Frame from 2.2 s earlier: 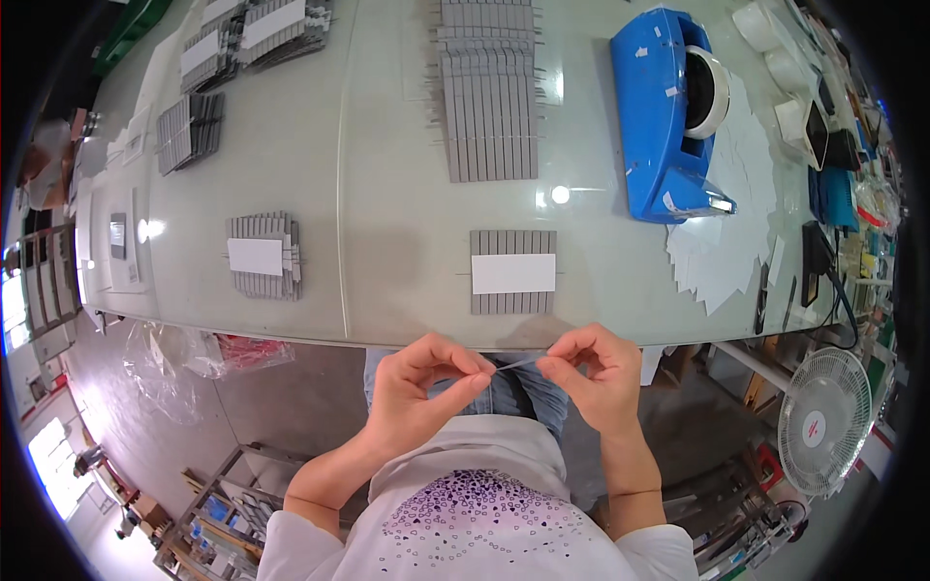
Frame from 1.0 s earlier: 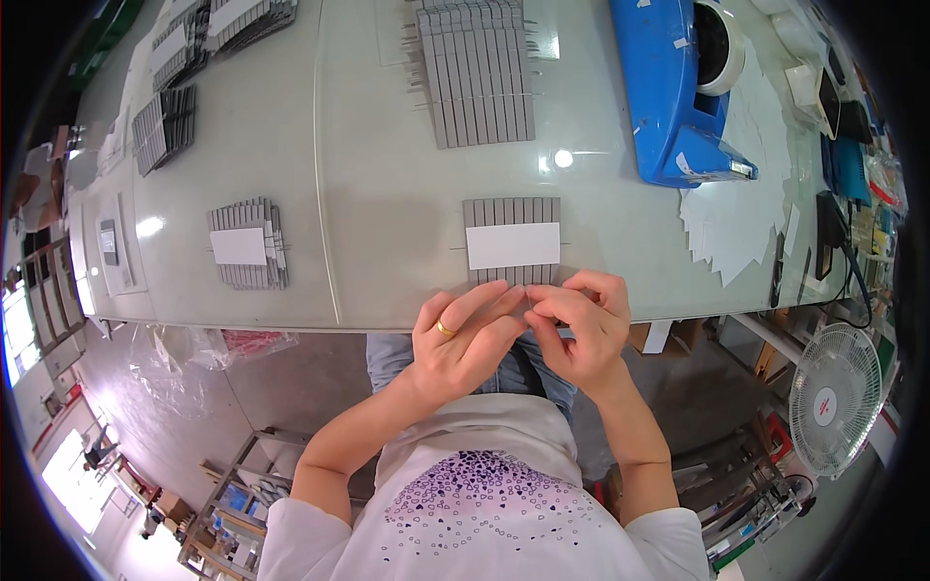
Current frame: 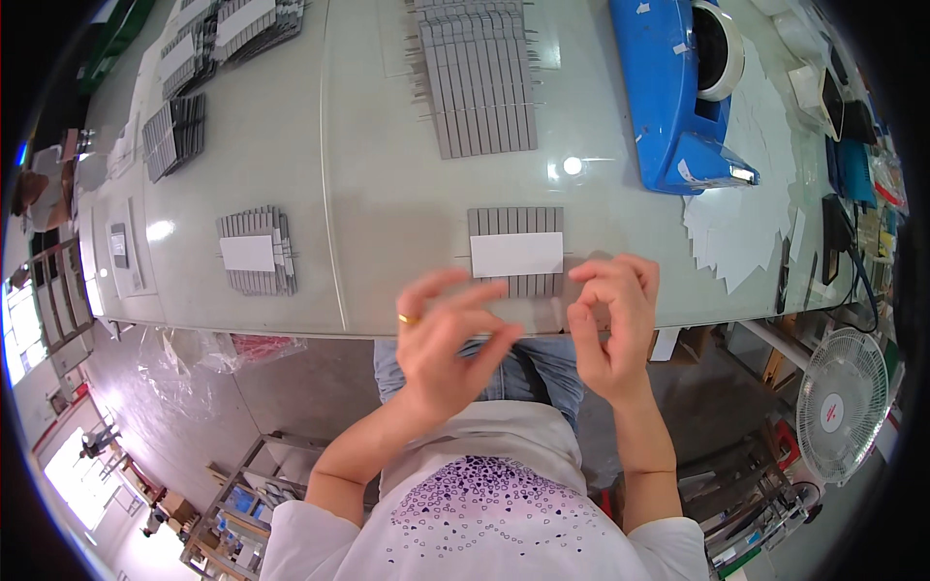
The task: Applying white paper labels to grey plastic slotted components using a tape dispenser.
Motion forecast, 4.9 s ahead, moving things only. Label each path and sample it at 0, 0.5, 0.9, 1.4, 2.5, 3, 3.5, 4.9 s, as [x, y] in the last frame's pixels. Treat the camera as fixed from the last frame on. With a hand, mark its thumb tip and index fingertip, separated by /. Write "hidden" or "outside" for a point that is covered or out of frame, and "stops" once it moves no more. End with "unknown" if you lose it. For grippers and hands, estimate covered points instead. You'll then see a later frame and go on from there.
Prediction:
grey slotted plastic component with white label: [516, 251] [516, 251] [516, 251] [517, 251] [466, 340] [273, 236] [244, 259] [244, 259]
strip of clear tape: [545, 320] [521, 269] [523, 272] hidden hidden hidden hidden hidden
left hand: [511, 324]/[496, 322] [481, 276]/[473, 281] [485, 278]/[462, 263] [466, 310]/[479, 277] [451, 343]/[462, 321] [265, 269]/[260, 232] [477, 352]/[488, 325] [539, 369]/[544, 344]
right hand: [564, 307]/[579, 310] [550, 271]/[567, 278] [562, 272]/[581, 275] [495, 319]/[499, 267] [628, 305]/[631, 254] [594, 299]/[595, 247] [513, 208]/[509, 160] [590, 347]/[598, 348]

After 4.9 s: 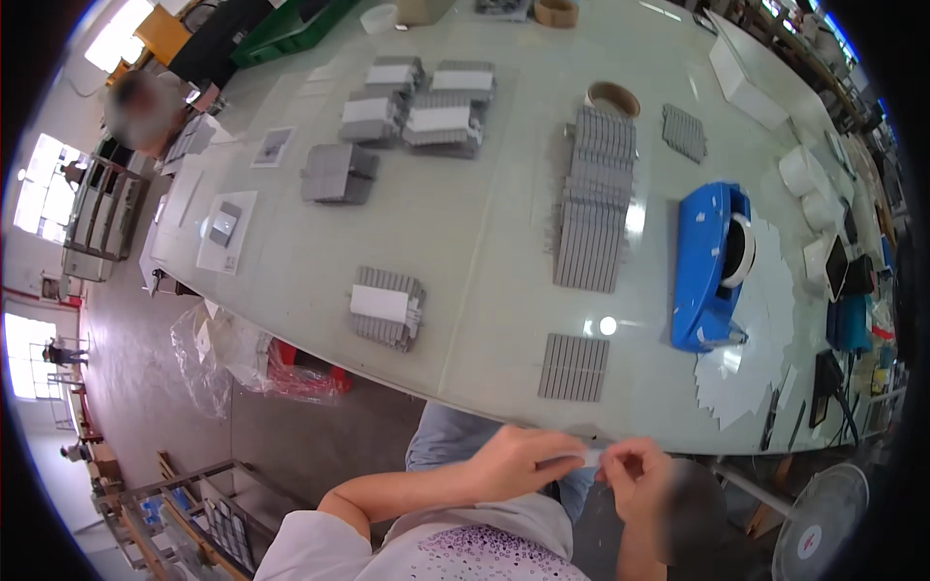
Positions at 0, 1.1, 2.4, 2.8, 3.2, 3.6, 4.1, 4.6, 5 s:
white paper label: [589, 458] [573, 362] [566, 365] stops
strip of clear tape: hidden hidden [704, 357] [717, 371] [642, 386] [558, 422] [566, 431] [567, 387] [569, 397]
left hand: [570, 460]/[578, 440] [524, 401]/[537, 368] [705, 332]/[708, 331] [718, 346]/[719, 346] [625, 382]/[621, 369] [543, 436]/[540, 432] [535, 446]/[532, 444] [534, 396]/[524, 392] [542, 402]/[530, 400]
right hand: [610, 450]/[617, 450] [598, 361]/[601, 365] [711, 376]/[715, 374] [715, 383]/[719, 382] [658, 398]/[659, 395] [593, 425]/[601, 421] [589, 437]/[597, 433] [604, 388]/[621, 386] [594, 404]/[605, 401]

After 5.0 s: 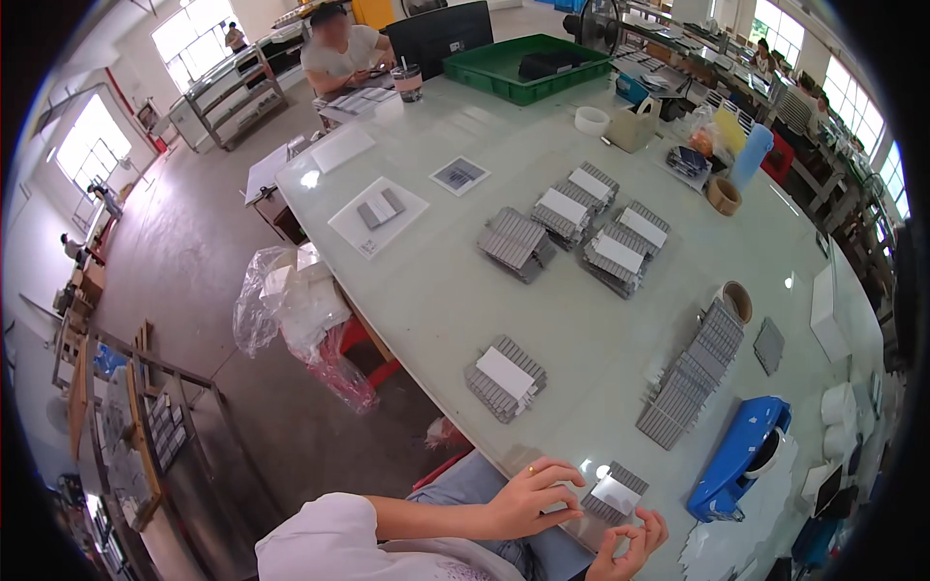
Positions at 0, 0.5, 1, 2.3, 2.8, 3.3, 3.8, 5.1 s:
strip of clear tape: [597, 519] [600, 513] [599, 513] [601, 512] [603, 513] [588, 513] [587, 524] [573, 531]
left hand: [576, 513]/[572, 507] [584, 503]/[580, 499] [583, 502]/[579, 498] [585, 501]/[583, 497] [586, 504]/[580, 500] [566, 500]/[562, 497] [566, 515]/[564, 510] [560, 534]/[560, 533]
right hand: [611, 531]/[617, 533] [612, 525]/[622, 526] [614, 522]/[619, 528] [618, 522]/[625, 525] [618, 523]/[626, 525] [609, 517]/[617, 519] [603, 531]/[612, 536] [581, 529]/[592, 532]

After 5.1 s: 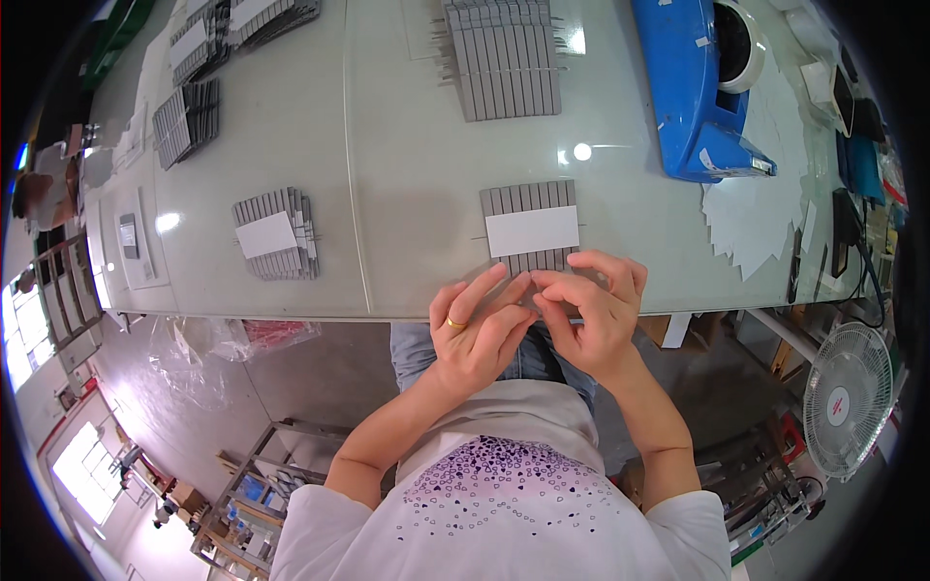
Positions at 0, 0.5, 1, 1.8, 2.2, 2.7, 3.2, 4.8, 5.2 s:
grey slotted plastic component: [530, 229] [530, 229] [530, 229] [523, 220] [544, 216] [543, 217] [527, 211] [287, 242] [269, 242]
white paper label: [532, 231] [532, 231] [532, 231] [523, 220] [543, 219] [544, 219] [527, 213] [285, 241] [277, 241]
strip of clear tape: [535, 302] [538, 249] [540, 249] hidden hidden hidden hidden hidden hidden
left hand: [527, 310]/[521, 315] [505, 258]/[491, 267] [505, 258]/[489, 259] [496, 290]/[496, 253] [529, 283]/[515, 242] [527, 292]/[508, 243] [488, 282]/[494, 243] [323, 269]/[286, 165] [350, 287]/[320, 206]
right hand: [542, 292]/[554, 294] [569, 250]/[584, 252] [573, 247]/[590, 246] [524, 290]/[515, 252] [542, 279]/[544, 237] [602, 267]/[604, 229] [559, 278]/[554, 235] [595, 281]/[589, 246] [557, 219]/[547, 175]

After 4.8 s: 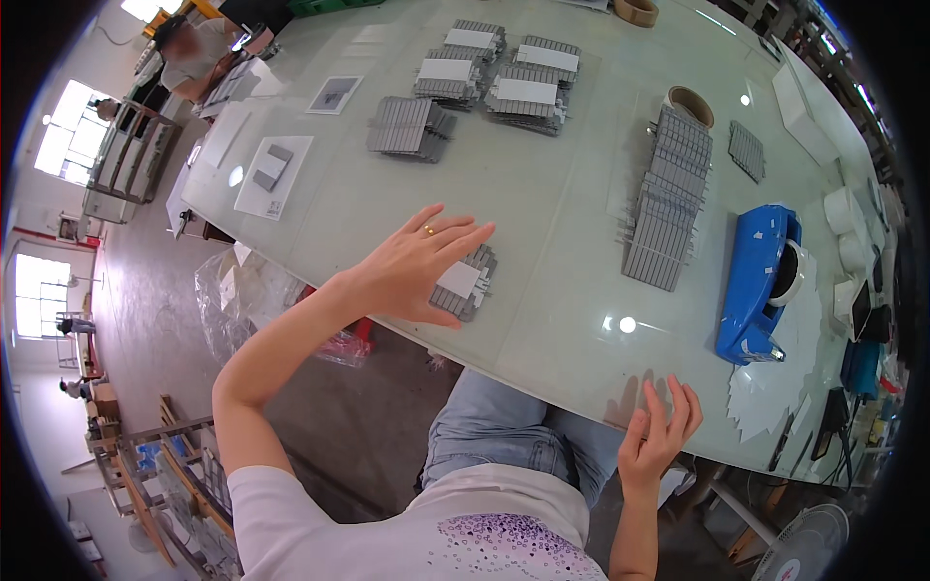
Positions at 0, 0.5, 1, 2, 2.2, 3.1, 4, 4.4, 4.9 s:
grey slotted plastic component: [655, 261] [655, 261] [655, 261] [653, 276] [651, 293] [643, 324] [631, 368] stops
white paper label: hidden hidden hidden hidden hidden hidden [730, 402] [678, 461] [646, 382]
left hand: [457, 317]/[489, 226] [474, 342]/[507, 272] [594, 333]/[609, 309] unknown
right hand: [647, 412]/[651, 387] [640, 361]/[648, 328] [679, 275]/[687, 244] [642, 288]/[659, 244] [639, 308]/[655, 263] [626, 374]/[631, 352] [737, 408]/[757, 387] [664, 464]/[668, 444] [663, 390]/[662, 386]

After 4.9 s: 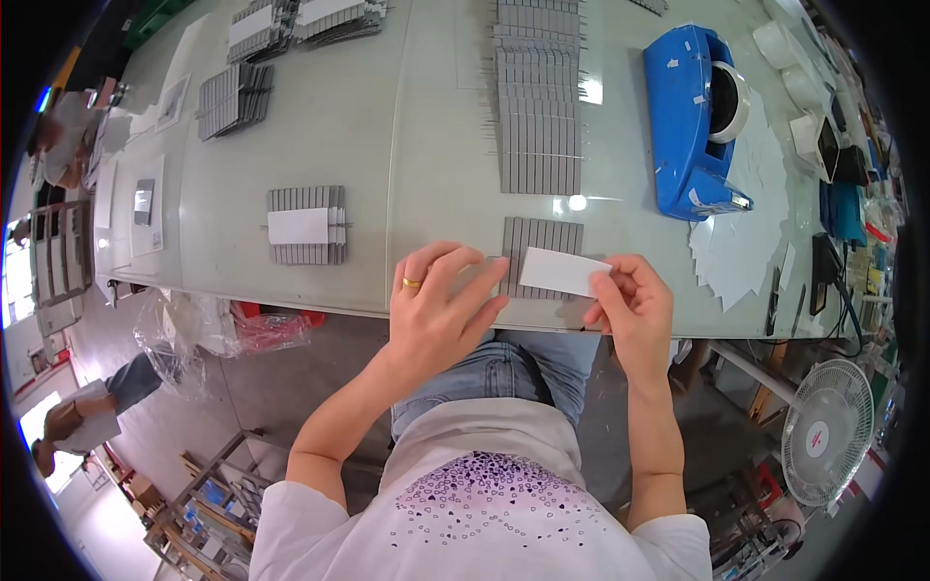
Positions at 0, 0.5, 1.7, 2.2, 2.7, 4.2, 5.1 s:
white paper label: [565, 273] [544, 261] stops
strip of clear tape: hidden hidden [713, 203] [693, 230] [698, 271] [540, 308] [546, 282]
left hand: [492, 300]/[502, 272] [496, 301]/[504, 267] [686, 257]/[692, 240] [685, 196]/[685, 196] [688, 265]/[681, 233] [510, 312]/[496, 311] [506, 281]/[486, 264]
right hand: [601, 274]/[600, 268] [578, 263]/[577, 264] [728, 200]/[728, 197] [702, 257]/[704, 253] [694, 293]/[694, 289] [558, 307]/[574, 304] [581, 291]/[598, 292]

